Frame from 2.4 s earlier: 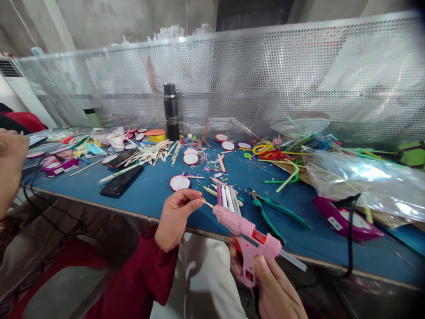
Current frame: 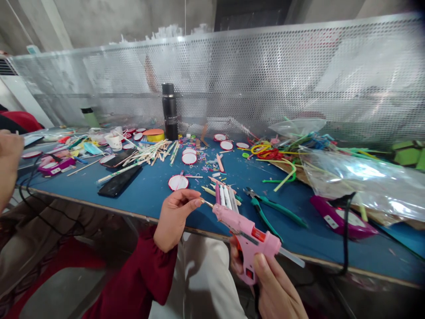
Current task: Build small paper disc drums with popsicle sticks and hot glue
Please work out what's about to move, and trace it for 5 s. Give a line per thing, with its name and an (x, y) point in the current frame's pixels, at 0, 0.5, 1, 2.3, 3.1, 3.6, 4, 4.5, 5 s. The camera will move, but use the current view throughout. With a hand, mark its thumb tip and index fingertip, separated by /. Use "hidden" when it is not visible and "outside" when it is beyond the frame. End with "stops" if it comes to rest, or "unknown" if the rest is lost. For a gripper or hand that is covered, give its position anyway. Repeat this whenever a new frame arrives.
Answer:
pink hot glue gun: (248, 237) (251, 238) (251, 236) (258, 240) (273, 210) (276, 214) stops
red-rimmed white paper disc drum with pink stick: (178, 183) (178, 183) (178, 183) (178, 183) (178, 183) (178, 183) (178, 183) (175, 180) (184, 213)
short thin wooden stick piece: (203, 201) (203, 201) (206, 202) (206, 203) (177, 190) (163, 183) (155, 179) (151, 179) (166, 190)
left hand: (202, 200)/(198, 194) (203, 200)/(199, 195) (206, 201)/(202, 195) (206, 200)/(201, 195) (178, 190)/(173, 186) (162, 183)/(158, 180) (153, 178)/(152, 176) (150, 177)/(148, 175) (164, 188)/(162, 185)
right hand: (254, 252)/(236, 240) (255, 250)/(234, 241) (260, 246)/(233, 238) (266, 254)/(244, 249) (277, 217)/(278, 207) (196, 208)/(208, 196) (170, 185)/(183, 178) (171, 183)/(180, 177) (177, 223)/(187, 209)

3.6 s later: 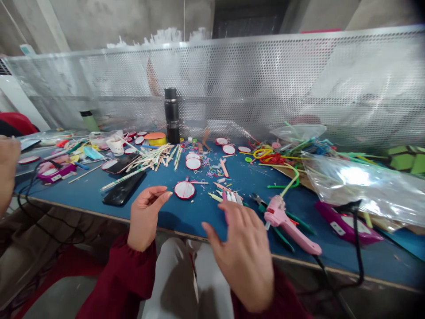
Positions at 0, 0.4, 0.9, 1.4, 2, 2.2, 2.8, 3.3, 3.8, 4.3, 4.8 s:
red-rimmed white paper disc drum with pink stick: (185, 190) (185, 190) (181, 187) (194, 223) (202, 228) (202, 229) (205, 231) (203, 240) (201, 249) (201, 259) (200, 260)
short thin wooden stick piece: (171, 192) (163, 188) (159, 188) (175, 199) (190, 221) (191, 222) (195, 225) (195, 227) (199, 228) (197, 222) (196, 221)
left hand: (170, 192)/(165, 188) (162, 187)/(159, 184) (158, 186)/(155, 184) (174, 198)/(170, 194) (189, 220)/(184, 211) (192, 221)/(186, 213) (196, 223)/(190, 217) (195, 224)/(189, 218) (198, 227)/(192, 220) (195, 221)/(190, 215) (194, 219)/(189, 213)
right hand: (208, 218)/(219, 206) (176, 193)/(189, 185) (178, 191)/(187, 185) (187, 234)/(197, 219) (198, 239)/(207, 219) (199, 240)/(206, 218) (201, 243)/(208, 217) (199, 248)/(210, 215) (200, 243)/(204, 223) (204, 244)/(202, 230) (202, 243)/(199, 230)

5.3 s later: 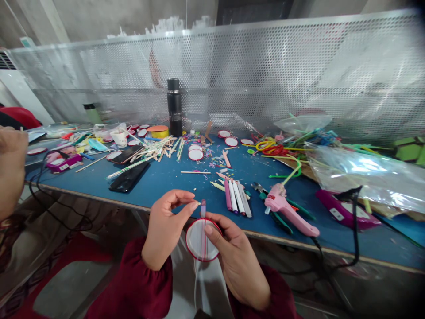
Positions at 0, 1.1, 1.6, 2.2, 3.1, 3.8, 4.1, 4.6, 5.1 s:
red-rimmed white paper disc drum with pink stick: (203, 239) (201, 240) (202, 240) (203, 242) (203, 242) (202, 240) (202, 238) (202, 231) (201, 217)
short thin wooden stick piece: (200, 204) (198, 205) (198, 205) (197, 205) (197, 205) (196, 203) (196, 203) (196, 198) (196, 188)
left hand: (196, 201)/(193, 197) (195, 203)/(193, 199) (195, 202)/(193, 199) (195, 203)/(193, 200) (194, 203)/(192, 200) (194, 201)/(192, 199) (194, 201)/(193, 200) (194, 198)/(193, 197) (193, 187)/(192, 186)
right hand: (204, 223)/(203, 214) (203, 225)/(199, 215) (202, 222)/(199, 215) (201, 221)/(199, 215) (200, 220)/(197, 216) (200, 218)/(198, 214) (200, 218)/(198, 213) (199, 211)/(197, 208) (198, 199)/(196, 197)

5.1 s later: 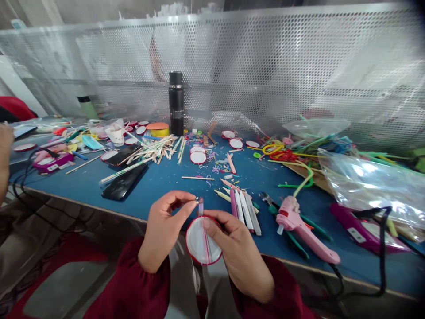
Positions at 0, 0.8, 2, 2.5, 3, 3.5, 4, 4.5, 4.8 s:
red-rimmed white paper disc drum with pink stick: (205, 240) (204, 228) (206, 225) (208, 220) (208, 219) (205, 218) (202, 218) (198, 216) (199, 211)
short thin wooden stick piece: (199, 202) (198, 195) (200, 192) (203, 187) (203, 186) (200, 187) (199, 187) (196, 186) (193, 182)
left hand: (196, 201)/(194, 200) (196, 193)/(195, 193) (191, 191)/(194, 192) (203, 209)/(198, 204) (203, 209)/(197, 200) (197, 211)/(183, 205) (195, 211)/(180, 206) (191, 209)/(177, 206) (194, 205)/(177, 204)
right hand: (201, 218)/(199, 213) (201, 207)/(199, 204) (205, 205)/(202, 202) (207, 201)/(205, 197) (207, 201)/(205, 196) (205, 202)/(202, 196) (216, 197)/(205, 199) (213, 196)/(203, 199) (205, 205)/(198, 203)

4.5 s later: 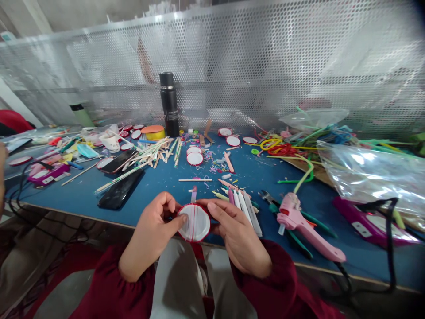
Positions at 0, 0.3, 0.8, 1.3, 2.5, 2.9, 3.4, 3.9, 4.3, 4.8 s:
red-rimmed white paper disc drum with pink stick: (194, 222) (195, 217) (199, 222) (200, 222) (200, 226) stops
left hand: (187, 214)/(172, 212) (189, 210)/(172, 210) (192, 215)/(178, 212) (187, 191)/(191, 193) (189, 192)/(187, 198) (188, 192)/(186, 199) (185, 189)/(187, 197) (191, 191)/(188, 199) (190, 189)/(190, 197) (192, 190)/(192, 197)
right hand: (207, 202)/(199, 203) (200, 211)/(194, 209) (196, 210)/(194, 211) (196, 210)/(196, 215) (195, 213)/(196, 220) stops

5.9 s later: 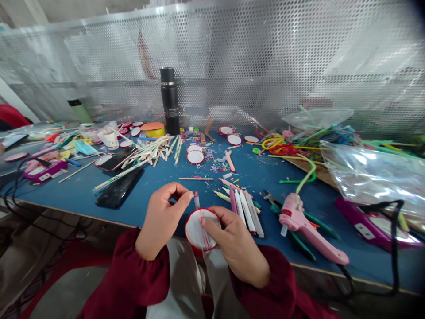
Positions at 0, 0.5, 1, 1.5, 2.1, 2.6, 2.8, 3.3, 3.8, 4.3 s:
red-rimmed white paper disc drum with pink stick: (203, 229) (204, 228) (202, 225) (199, 224) (189, 217) (193, 219) (196, 218) (197, 216) stops
short thin wooden stick piece: (193, 195) (193, 193) (193, 191) (190, 191) (182, 186) (186, 187) stops
left hand: (192, 191)/(190, 200) (190, 187)/(189, 197) (196, 209)/(195, 210) (195, 211)/(192, 211) (188, 208)/(186, 207) (192, 210)/(189, 209) (194, 208)/(192, 208) (196, 207)/(193, 206) (196, 208)/(193, 206) (198, 211)/(195, 208)
right hand: (199, 217)/(199, 224) (200, 214)/(199, 221) (199, 213)/(196, 216) (197, 213)/(196, 218) (197, 211)/(199, 204) (195, 213)/(197, 202) (196, 210)/(197, 206) (198, 207)/(206, 215) (198, 207)/(206, 214) (198, 209)/(198, 210)

